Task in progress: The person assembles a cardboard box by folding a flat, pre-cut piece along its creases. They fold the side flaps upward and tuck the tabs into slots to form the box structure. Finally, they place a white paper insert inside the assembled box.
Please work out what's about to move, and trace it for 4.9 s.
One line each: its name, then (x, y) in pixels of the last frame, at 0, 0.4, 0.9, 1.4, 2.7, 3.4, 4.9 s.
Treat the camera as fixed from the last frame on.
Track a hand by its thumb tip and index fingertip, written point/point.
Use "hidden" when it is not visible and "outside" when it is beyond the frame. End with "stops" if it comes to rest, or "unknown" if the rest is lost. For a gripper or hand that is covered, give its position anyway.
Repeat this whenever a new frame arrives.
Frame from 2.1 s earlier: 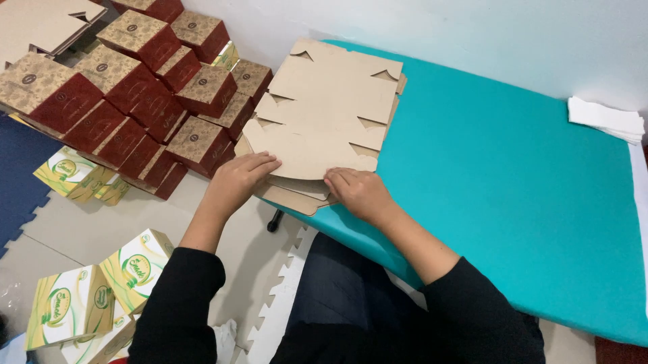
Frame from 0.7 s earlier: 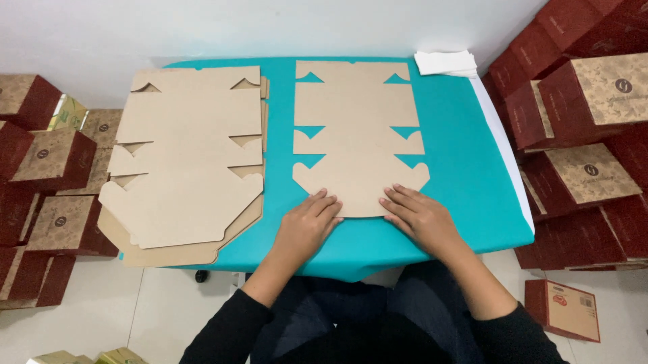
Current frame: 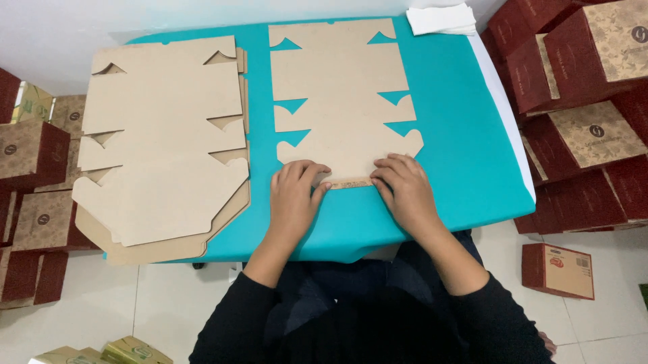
red and tan printed cardboard box blank: (342, 101) (342, 100) (342, 100) (343, 98) (340, 85) (339, 83) (349, 76)
left hand: (328, 185)/(327, 172) (325, 184)/(330, 165) (325, 184)/(325, 167) (330, 188)/(330, 186) (329, 128)/(312, 99) (328, 128)/(311, 100) (308, 105)/(292, 95)
right hand: (374, 179)/(373, 175) (333, 203)/(330, 183) (389, 194)/(386, 180) (392, 198)/(399, 156) (361, 106)/(373, 84) (369, 147)/(359, 140) (413, 114)/(411, 80)

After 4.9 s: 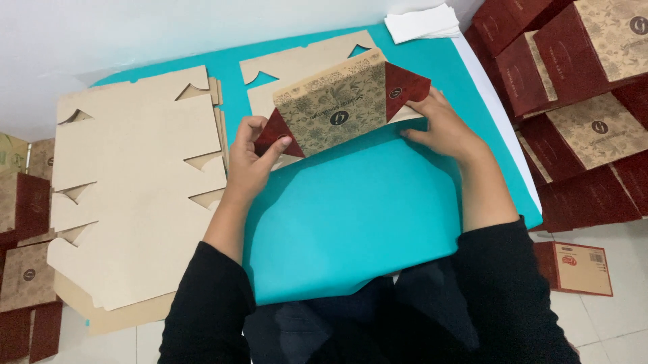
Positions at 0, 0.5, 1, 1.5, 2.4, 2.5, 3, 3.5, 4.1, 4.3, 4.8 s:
red and tan printed cardboard box blank: (329, 101) (331, 102) (334, 104) (332, 114) (328, 111) (328, 110) (329, 109) (326, 109) (323, 92) (317, 79) (338, 94)
left hand: (287, 138)/(268, 130) (285, 135)/(270, 125) (297, 150)/(275, 120) (294, 147)/(281, 108) (312, 155)/(314, 143) (313, 155)/(315, 143) (313, 155)/(314, 140) (298, 151)/(275, 129) (268, 125)/(253, 127) (255, 120)/(242, 123) (270, 127)/(233, 101)
right hand: (402, 131)/(396, 96) (390, 133)/(394, 122) (384, 112)/(382, 112) (370, 119)/(380, 111) (335, 164)/(327, 157) (334, 165)/(328, 156) (387, 154)/(379, 148) (407, 119)/(397, 106) (396, 123)/(394, 123) (410, 121)/(399, 94) (403, 102)/(400, 100)

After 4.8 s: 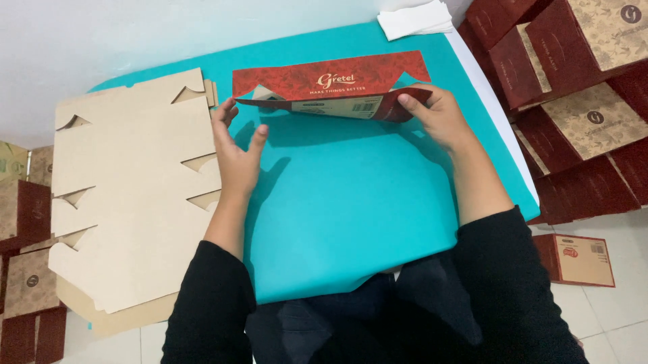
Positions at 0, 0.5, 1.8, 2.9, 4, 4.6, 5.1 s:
red and tan printed cardboard box blank: (332, 91) (334, 99) (331, 116) (330, 113) (336, 118) (352, 99) (382, 155)
left hand: (265, 125)/(228, 101) (276, 133)/(261, 150) (323, 187)/(310, 142) (326, 192)/(308, 141) (264, 78)/(251, 62) (213, 67)/(208, 57) (252, 147)/(223, 110)
right hand: (397, 97)/(394, 96) (395, 91)/(403, 78) (327, 189)/(331, 121) (389, 173)/(405, 103) (397, 125)/(413, 109) (449, 124)/(443, 113) (453, 220)/(429, 210)

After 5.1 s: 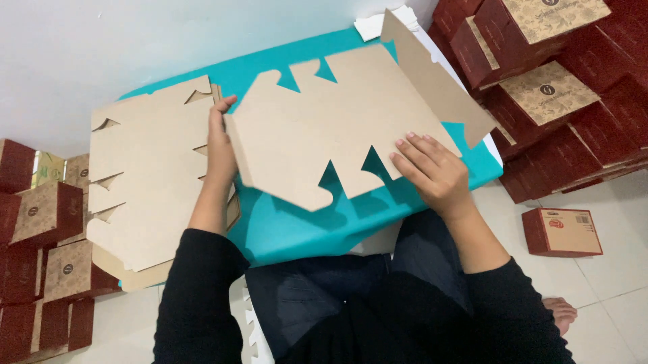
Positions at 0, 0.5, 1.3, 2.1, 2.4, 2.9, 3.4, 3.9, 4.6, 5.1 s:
red and tan printed cardboard box blank: (349, 119) (356, 118) (356, 114) (356, 114) (356, 114) (356, 114) (357, 114) (342, 115) (346, 101) (335, 111)
left hand: (249, 126)/(224, 96) (277, 165)/(275, 139) (289, 171)/(287, 158) (288, 160)/(289, 151) (287, 160)/(288, 158) (288, 161)/(288, 159) (290, 160)/(288, 154) (281, 161)/(272, 155) (306, 173)/(294, 152) (334, 179)/(319, 145)
right hand: (406, 162)/(387, 157) (372, 163)/(372, 149) (328, 168)/(318, 149) (324, 150)/(329, 148) (321, 150)/(316, 146) (320, 154)/(320, 156) (350, 130)/(339, 125) (338, 186)/(328, 144) (335, 139)/(337, 115) (331, 143)/(334, 132)

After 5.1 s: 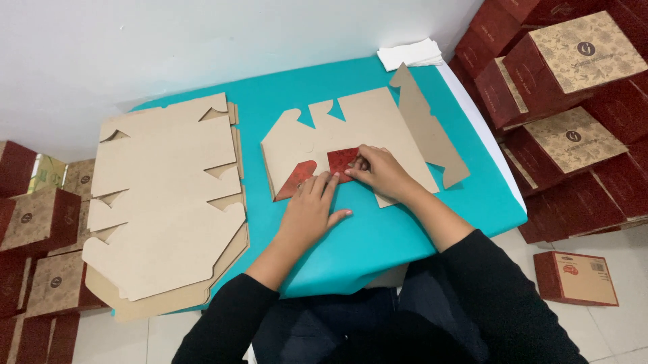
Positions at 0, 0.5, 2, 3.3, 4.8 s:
left hand: (351, 212)/(337, 175) (350, 214)/(336, 183) (347, 194)/(343, 174) (360, 198)/(360, 181) (374, 200)/(363, 179)
right hand: (350, 173)/(353, 162) (352, 184)/(347, 181) (407, 177)/(413, 157) (415, 165)/(423, 164) (425, 178)/(416, 170)

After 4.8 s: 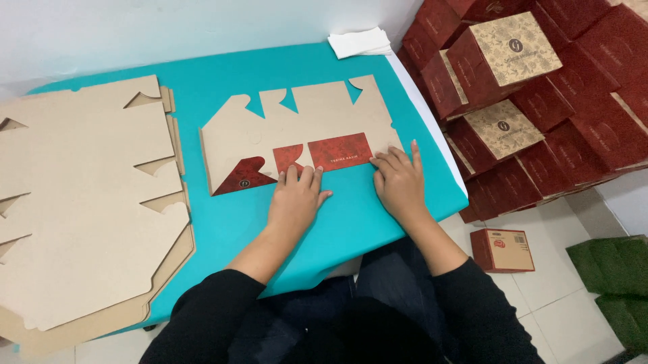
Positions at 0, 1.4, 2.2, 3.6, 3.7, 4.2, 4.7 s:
red and tan printed cardboard box blank: (302, 131) (302, 133) (300, 133) (300, 149) (298, 150) (299, 150) (311, 149)
left hand: (330, 192)/(318, 170) (384, 190)/(371, 162) (389, 188)/(377, 162) (222, 180)/(211, 179) (231, 193)/(221, 199) (339, 244)/(315, 216) (225, 200)/(229, 170)
right hand: (378, 168)/(370, 161) (403, 157)/(406, 156) (396, 160)/(389, 160) (350, 131)/(356, 115) (351, 123)/(354, 107) (274, 234)/(294, 200) (383, 176)/(360, 169)

